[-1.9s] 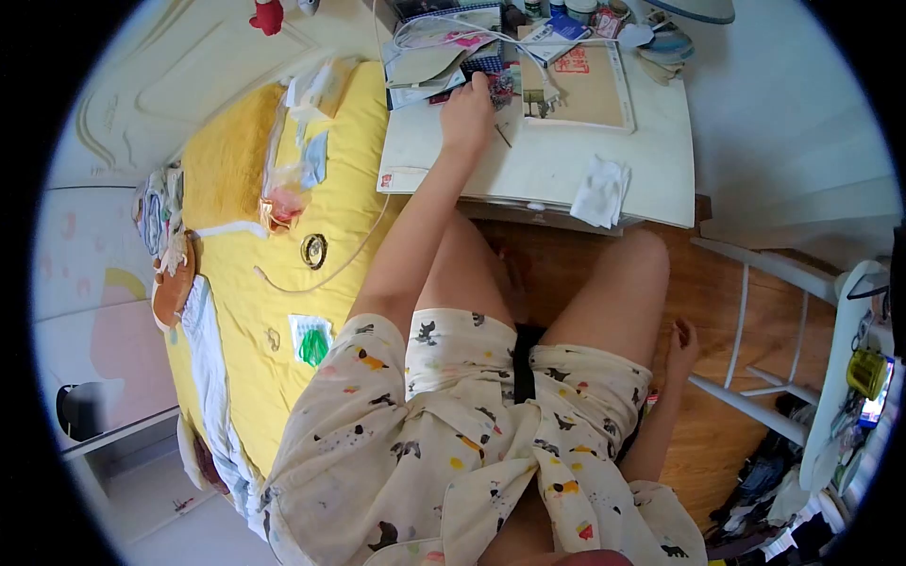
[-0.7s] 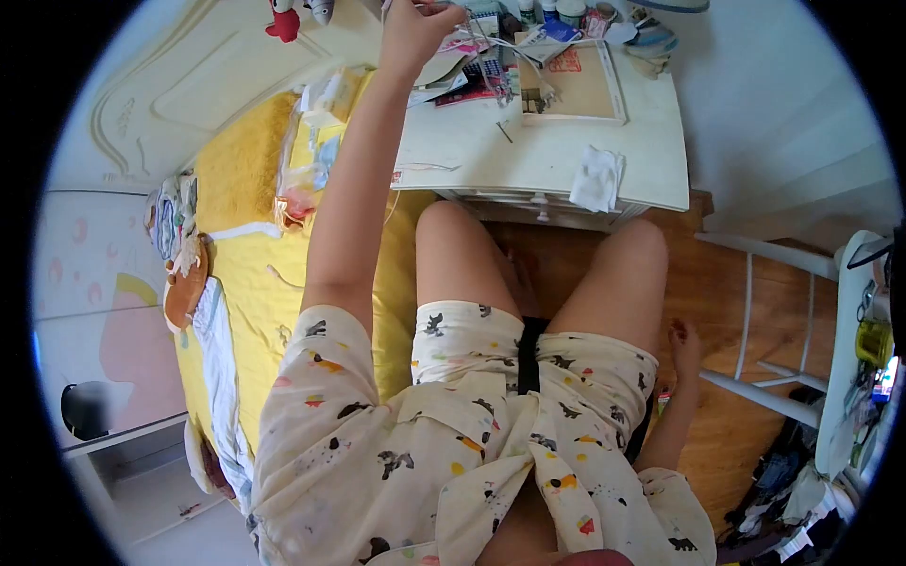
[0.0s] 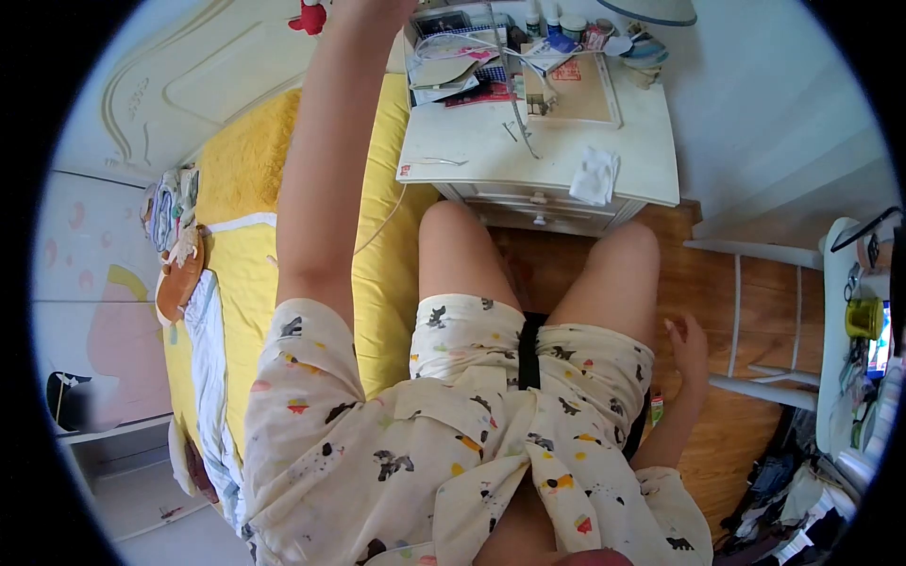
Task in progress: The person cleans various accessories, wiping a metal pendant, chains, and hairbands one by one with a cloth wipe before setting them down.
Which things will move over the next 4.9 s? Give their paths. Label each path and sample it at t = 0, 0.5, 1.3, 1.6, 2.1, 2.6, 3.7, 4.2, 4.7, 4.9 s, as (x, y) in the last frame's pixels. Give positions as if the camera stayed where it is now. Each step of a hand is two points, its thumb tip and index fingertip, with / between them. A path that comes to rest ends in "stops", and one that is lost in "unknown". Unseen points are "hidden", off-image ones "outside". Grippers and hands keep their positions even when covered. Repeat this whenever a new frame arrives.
silver chain necklace: (510, 82) (525, 202) (537, 272) (541, 291) (535, 301) (550, 306) (569, 311) (555, 302) (519, 320) (511, 315)
left hand: outside outside (459, 176)/(430, 171) (500, 251)/(493, 233) (522, 300)/(505, 278) (530, 314)/(512, 307) (543, 306)/(552, 272) (531, 295)/(536, 289) (521, 280)/(529, 274) (525, 282)/(531, 276)
right hand: (670, 324)/(678, 317) (588, 260)/(593, 237) (625, 278)/(591, 273) (601, 283)/(568, 270) (587, 293)/(553, 277) (591, 298)/(558, 277) (585, 306)/(570, 290) (588, 306)/(583, 286) (574, 310)/(566, 289) (570, 311)/(565, 285)

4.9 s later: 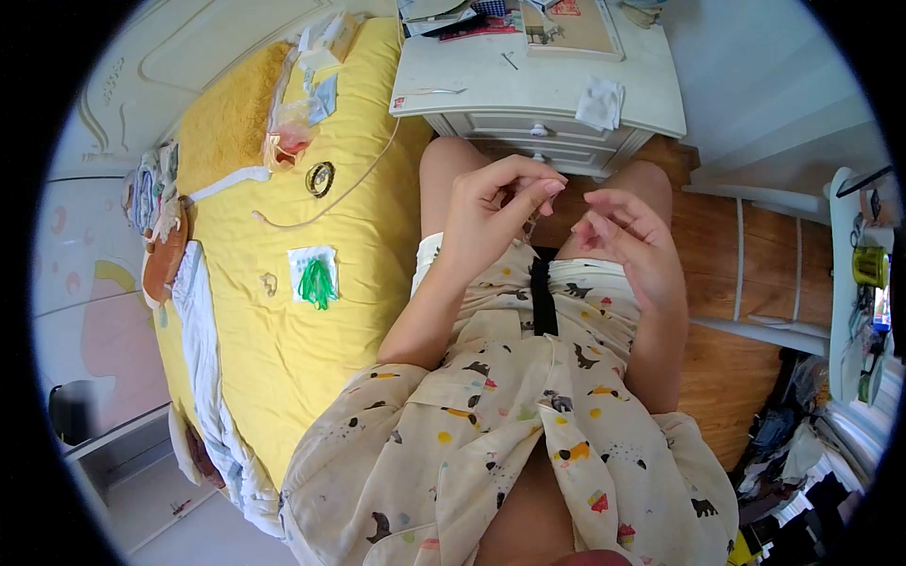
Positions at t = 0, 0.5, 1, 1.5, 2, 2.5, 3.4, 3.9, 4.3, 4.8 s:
silver chain necklace: (535, 226) (548, 215) (537, 189) (576, 223) (611, 227) (609, 223) (591, 214) (586, 211) (576, 192) (600, 197)
left hand: (552, 186)/(558, 179) (544, 173)/(551, 166) (464, 123)/(463, 115) (501, 137)/(502, 135) (577, 201)/(577, 189) (604, 244)/(600, 241) (586, 227)/(586, 226) (583, 226)/(582, 226) (572, 205)/(578, 206) (593, 210)/(593, 207)
right hand: (599, 221)/(591, 196) (561, 224)/(555, 217) (613, 210)/(600, 207) (650, 210)/(645, 175) (647, 196)/(641, 174) (644, 190)/(635, 170) (616, 227)/(625, 195) (715, 227)/(728, 212) (759, 267)/(769, 263) (633, 207)/(620, 204)

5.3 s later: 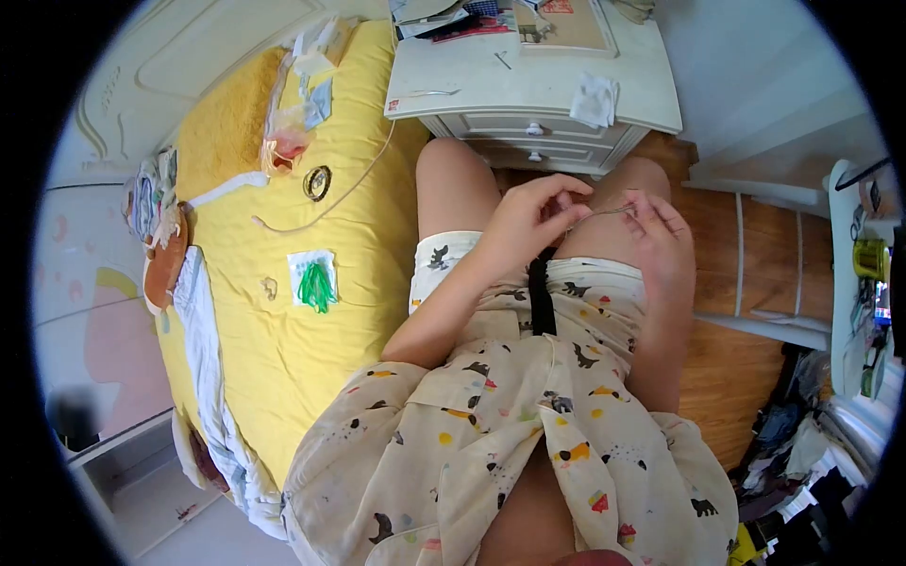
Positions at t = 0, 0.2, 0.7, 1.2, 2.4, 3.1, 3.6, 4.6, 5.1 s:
silver chain necklace: (600, 212) (599, 205) (627, 215) (617, 223) (619, 221) (601, 218) (603, 203) (571, 213) (575, 212)
white cloth wipe: (595, 100) (595, 100) (595, 100) (595, 100) (595, 100) (595, 100) (598, 101) (566, 209) (562, 208)
left hand: (581, 213)/(586, 198) (550, 189)/(553, 175) (538, 173)/(540, 170) (534, 167)/(533, 166) (543, 177)/(543, 175) (579, 106)/(571, 99) (597, 85)/(584, 81) (543, 186)/(563, 192) (556, 207)/(560, 196)
right hand: (642, 199)/(633, 192) (691, 206)/(681, 197) (744, 233)/(735, 220) (740, 237)/(731, 224) (723, 239)/(712, 225) (639, 209)/(630, 195) (637, 192)/(628, 181) (584, 213)/(578, 209) (578, 204)/(571, 200)

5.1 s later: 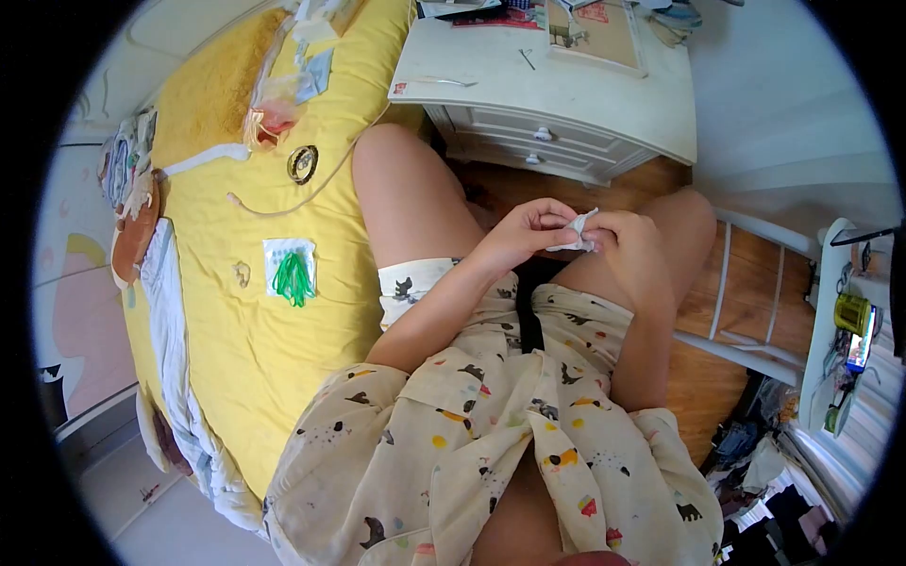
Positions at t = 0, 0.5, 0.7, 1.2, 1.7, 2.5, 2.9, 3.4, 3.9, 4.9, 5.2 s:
silver chain necklace: (590, 241) (590, 239) (600, 238) (629, 226) (600, 212) (592, 217) (601, 211) (600, 213) (608, 217) (598, 216) (606, 218)
white cloth wipe: (576, 233) (572, 243) (575, 244) (564, 244) (569, 223) (562, 226) (549, 225) (541, 218) (561, 228) (563, 224) (566, 233)
left hand: (571, 232)/(575, 220) (574, 242)/(574, 232) (574, 245)/(572, 236) (561, 245)/(563, 235) (572, 220)/(575, 209) (570, 217)/(572, 211) (558, 216)/(561, 210) (549, 212)/(552, 204) (568, 222)/(574, 214) (570, 202)/(577, 206) (564, 193)/(581, 214)
right hand: (596, 234)/(590, 229) (606, 238)/(598, 231) (620, 232)/(612, 226) (685, 216)/(684, 205) (617, 208)/(610, 207) (601, 208)/(599, 224) (627, 199)/(623, 207) (659, 202)/(641, 215) (660, 219)/(633, 196) (606, 207)/(628, 166) (613, 205)/(640, 167)

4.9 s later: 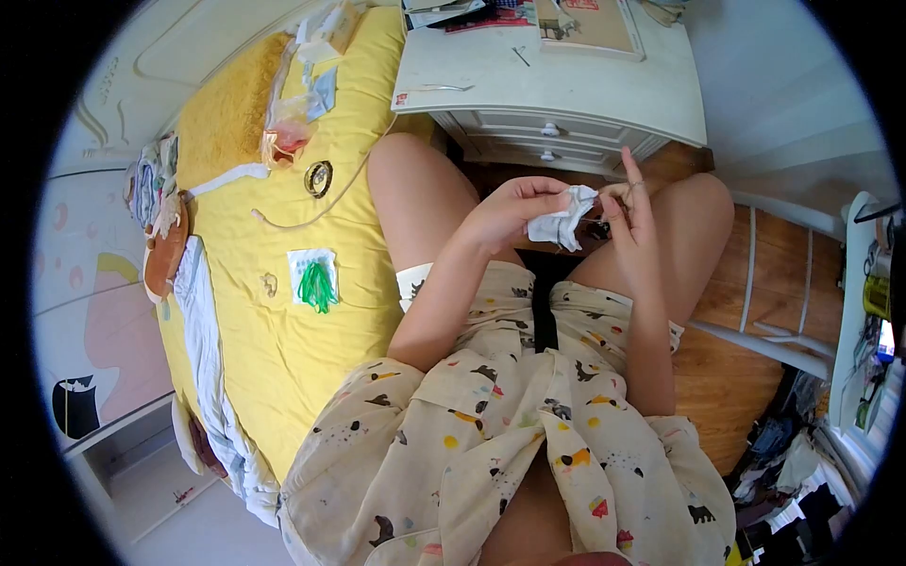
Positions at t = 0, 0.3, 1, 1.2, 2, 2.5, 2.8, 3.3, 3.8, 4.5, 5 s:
silver chain necklace: (597, 207) (605, 208) (618, 215) (626, 214) (612, 210) (630, 210) (631, 211) (597, 221) (606, 217) (615, 209) (623, 217)
white cloth wipe: (563, 218) (567, 227) (578, 238) (573, 242) (586, 248) (584, 250) (582, 244) (563, 231) (564, 241) (578, 237) (591, 252)
left hand: (565, 195)/(576, 199) (558, 186)/(581, 207) (577, 236)/(588, 228) (575, 234)/(584, 229) (581, 230)/(597, 232) (584, 250)/(592, 246) (579, 243)/(587, 238) (565, 223)/(574, 223) (564, 220)/(582, 225) (572, 208)/(596, 217) (586, 244)/(602, 243)
right hand: (605, 196)/(625, 152) (611, 194)/(636, 151) (628, 193)/(661, 156) (650, 188)/(678, 159) (618, 188)/(634, 141) (664, 173)/(685, 144) (664, 177)/(687, 149) (602, 205)/(598, 186) (618, 197)/(617, 219) (644, 179)/(634, 199) (656, 176)/(648, 197)

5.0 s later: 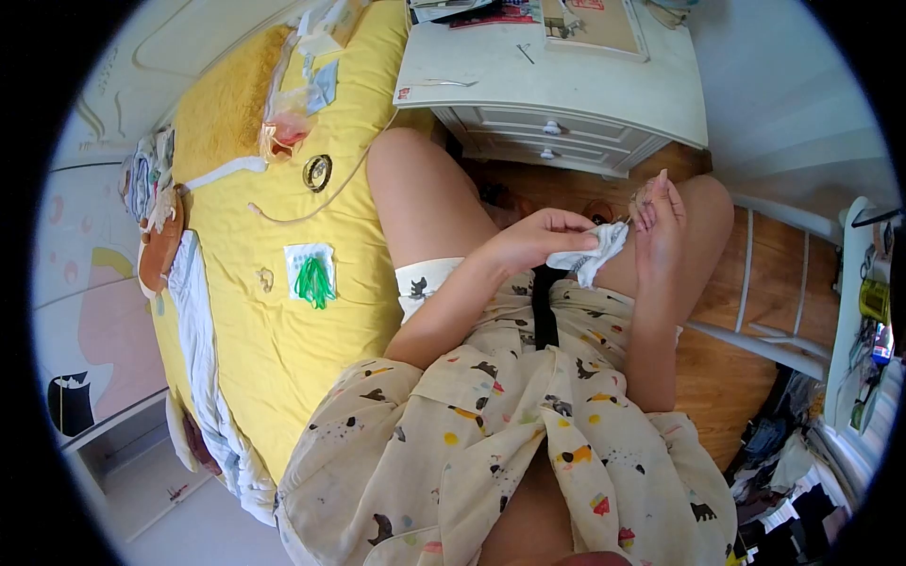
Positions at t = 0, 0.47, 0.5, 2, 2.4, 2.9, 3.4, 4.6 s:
silver chain necklace: (627, 216) (629, 216) (629, 216) (632, 211) (609, 208) (590, 217) (584, 219) (594, 228)
white cloth wipe: (595, 250) (607, 250) (607, 250) (591, 225) (566, 216) (563, 216) (562, 225) (535, 231)
left hand: (590, 243)/(605, 242) (602, 249)/(610, 249) (603, 250)/(611, 249) (597, 227)/(600, 229) (572, 217)/(576, 219) (567, 213)/(574, 215) (567, 225)/(572, 226) (538, 237)/(542, 238)
right hand: (661, 177)/(652, 197) (646, 182)/(641, 205) (646, 182)/(641, 204) (687, 184)/(678, 199) (662, 173)/(642, 179) (602, 190)/(593, 171) (590, 210)/(593, 230) (636, 201)/(623, 201)

